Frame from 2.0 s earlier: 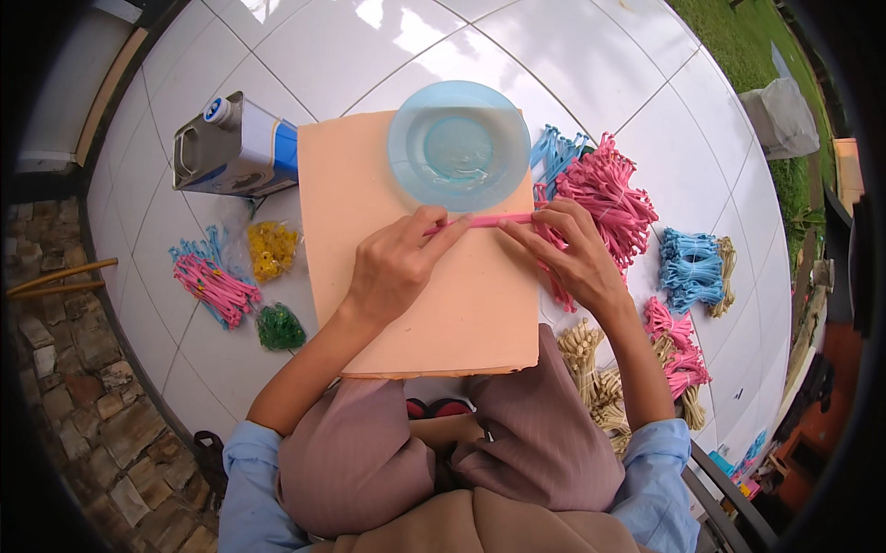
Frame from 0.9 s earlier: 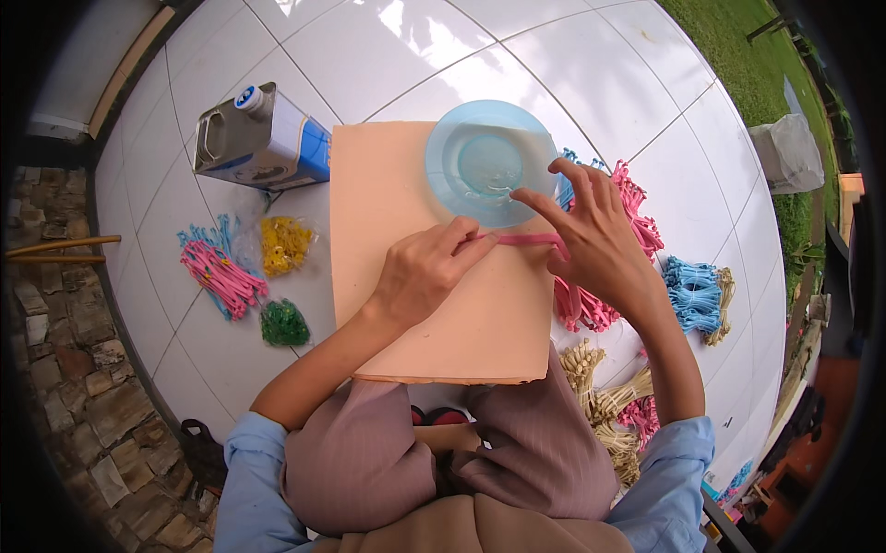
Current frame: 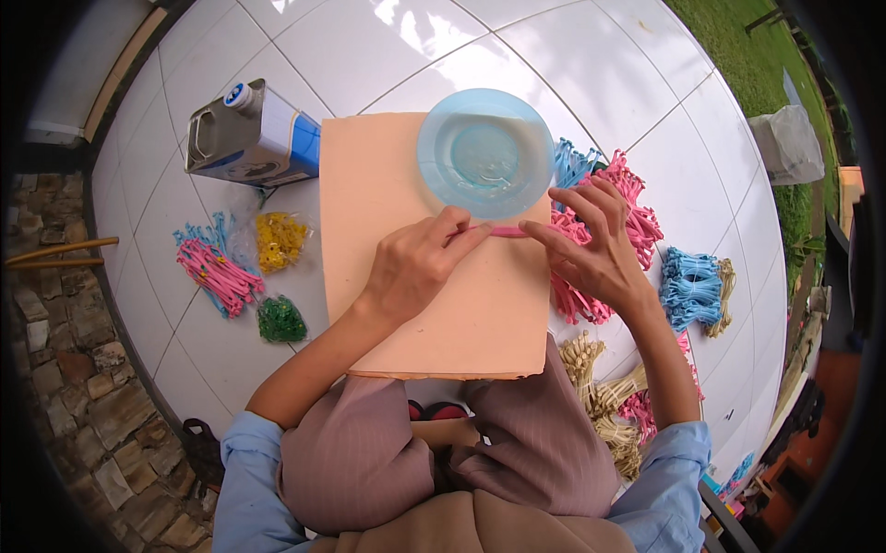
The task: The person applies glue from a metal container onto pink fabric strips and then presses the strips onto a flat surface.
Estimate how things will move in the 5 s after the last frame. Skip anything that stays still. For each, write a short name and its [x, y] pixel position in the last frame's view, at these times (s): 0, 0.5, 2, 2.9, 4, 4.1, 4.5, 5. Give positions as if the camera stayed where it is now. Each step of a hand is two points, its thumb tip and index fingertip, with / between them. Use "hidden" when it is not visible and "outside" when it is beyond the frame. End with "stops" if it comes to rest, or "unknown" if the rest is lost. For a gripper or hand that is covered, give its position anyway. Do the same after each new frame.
pink Y-shaped sandal strap: [515, 232] [561, 304] [323, 238] hidden hidden hidden hidden [318, 545]
pink Y-shaped sandal strap: hidden hidden hidden hidden [675, 288] [713, 308] [820, 277] [715, 313]
left hand: [458, 244]/[486, 227] [506, 298]/[513, 288] [325, 294]/[320, 269] [589, 287]/[594, 268] [627, 290]/[660, 266] [665, 292]/[698, 274] [804, 292]/[809, 273] [672, 357]/[696, 319]
right hand: [553, 251]/[524, 233] [585, 287]/[607, 249] [341, 273]/[371, 249] [591, 289]/[612, 263] [690, 297]/[740, 285] [737, 320]/[789, 309] unknown

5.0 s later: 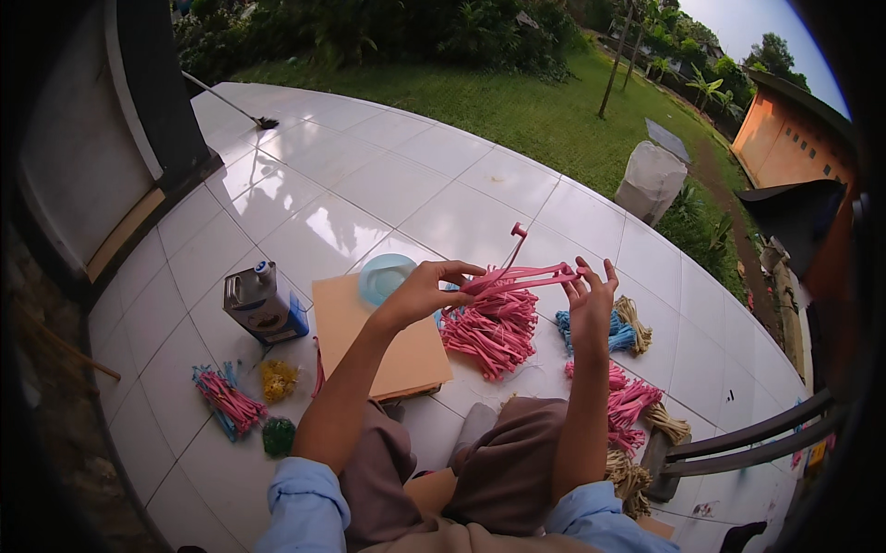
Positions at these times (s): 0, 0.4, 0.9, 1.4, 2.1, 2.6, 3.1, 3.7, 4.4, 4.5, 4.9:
pink Y-shaped sandal strap: [505, 281] [477, 295] [502, 294] [504, 287] [516, 288] [476, 271] [491, 279] [525, 281] [454, 309] [441, 309] [432, 313]
left hand: [474, 297]/[484, 283] [484, 291]/[474, 291] [494, 268]/[484, 268] [504, 278]/[493, 268] [508, 297]/[506, 288] [480, 263]/[470, 264] [491, 259]/[512, 264] [398, 236]/[401, 182] [411, 323]/[419, 305] [396, 328]/[408, 313] [386, 339]/[403, 322]
right hand: [590, 266]/[604, 259] [584, 265]/[598, 254] [499, 286]/[519, 253] [506, 293]/[531, 248] [529, 288]/[558, 243] [527, 296]/[560, 254] [485, 321]/[492, 286] [500, 297]/[506, 276] [459, 331]/[441, 301] [449, 325]/[429, 284] [439, 323]/[435, 286]

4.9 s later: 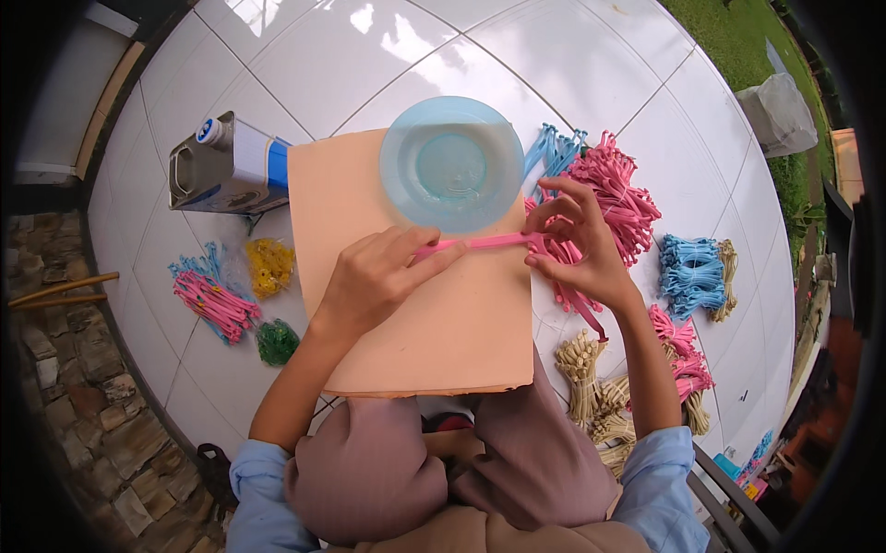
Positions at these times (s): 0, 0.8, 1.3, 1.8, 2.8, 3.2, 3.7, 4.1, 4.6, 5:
pink Y-shaped sandal strap: [523, 239] [520, 235] [521, 234] [517, 235] [512, 234] [511, 233] [526, 231] [525, 230] [614, 368] outside
left hand: [425, 270]/[463, 246] [419, 270]/[455, 241] [431, 272]/[458, 240] [430, 267]/[456, 239] [437, 267]/[465, 241] [437, 269]/[465, 242] [439, 267]/[464, 240] [438, 266]/[464, 242] [435, 302]/[421, 276] unknown
right hand: [530, 258]/[541, 182] [522, 270]/[558, 215] [527, 265]/[561, 222] [534, 258]/[528, 243] [531, 241]/[492, 187] [530, 240]/[494, 194] [534, 244]/[507, 243] [536, 239]/[547, 200] [640, 386]/[696, 303] unknown

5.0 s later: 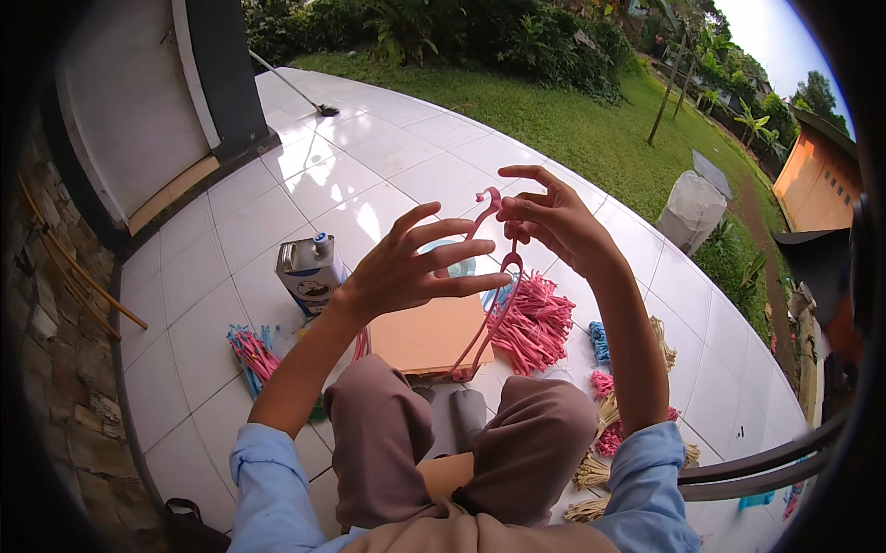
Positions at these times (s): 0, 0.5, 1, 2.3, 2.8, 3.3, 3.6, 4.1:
pink Y-shaped sandal strap: [511, 249] [492, 231] [511, 250] [485, 309] [482, 306] stops
left hand: [451, 257]/[483, 260] [490, 244]/[486, 231] [495, 268]/[494, 258] [424, 321]/[438, 316] [417, 321]/[435, 316] [416, 321]/[437, 318] [418, 319]/[444, 317] [422, 318]/[447, 311]
right hand: [507, 200]/[501, 176] [522, 235]/[525, 193] [513, 249]/[516, 220] [495, 311]/[509, 265] [490, 308]/[502, 263] [488, 306]/[496, 263] [486, 307]/[493, 266] [491, 314]/[475, 301]

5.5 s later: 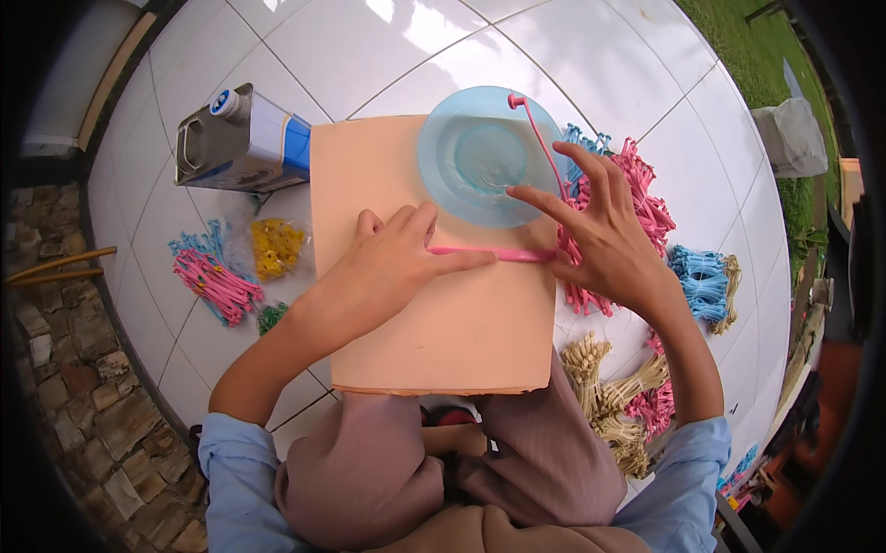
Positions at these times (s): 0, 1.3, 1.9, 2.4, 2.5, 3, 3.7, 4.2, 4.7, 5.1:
pink Y-shaped sandal strap: [550, 256] [550, 249] [610, 478] [25, 269] [75, 271] [322, 238] hidden hidden hidden hidden
left hand: [439, 269]/[485, 259] [430, 267]/[477, 255] [178, 368]/[182, 329] [68, 329]/[82, 320] [97, 312]/[105, 309] [309, 203]/[312, 202] [57, 386]/[53, 336] [616, 259]/[618, 249] [599, 265]/[616, 245] [728, 283]/[730, 271]
right hand: [560, 250]/[528, 192] [568, 251]/[562, 224] [649, 463]/[805, 417] [72, 241]/[151, 100] [189, 263]/[248, 189] [334, 251]/[355, 229] [451, 328]/[595, 148] [615, 289]/[617, 263] [638, 270]/[654, 254] [781, 315]/[810, 312]

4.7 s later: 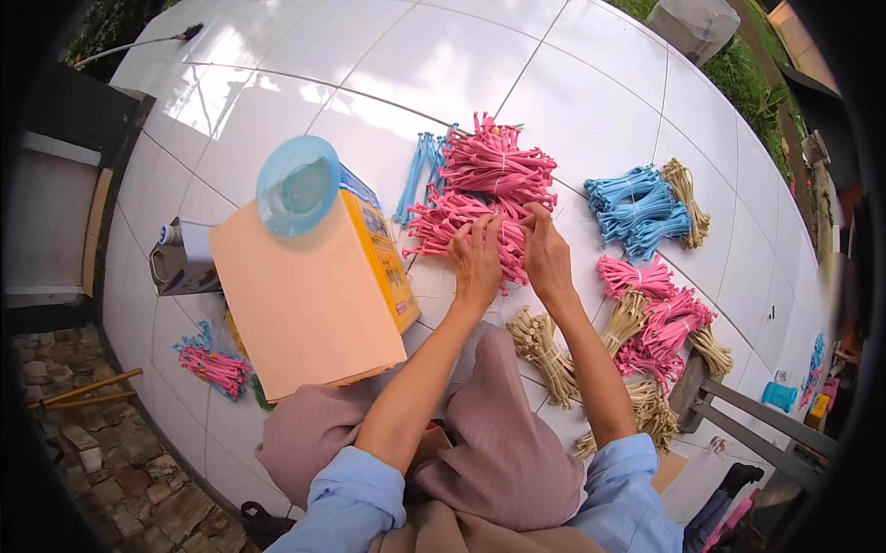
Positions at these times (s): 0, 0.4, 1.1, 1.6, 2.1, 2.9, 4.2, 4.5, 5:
pink Y-shaped sandal strap: hidden [603, 190] [462, 389] [375, 383] [338, 373] [393, 266] [372, 250] stops
left hand: [494, 243]/[499, 217] [561, 184]/[555, 170] [409, 376]/[408, 350] [331, 348]/[386, 350] [249, 331]/[296, 307] [306, 300]/[301, 294] [285, 302]/[309, 286] stops
right hand: [530, 229]/[534, 205] [638, 168]/[667, 129] [742, 407]/[803, 243] [482, 411]/[642, 249] [415, 384]/[418, 293] [417, 260]/[428, 148] [388, 246]/[403, 154] [392, 244]/[408, 154] [409, 257]/[365, 256]

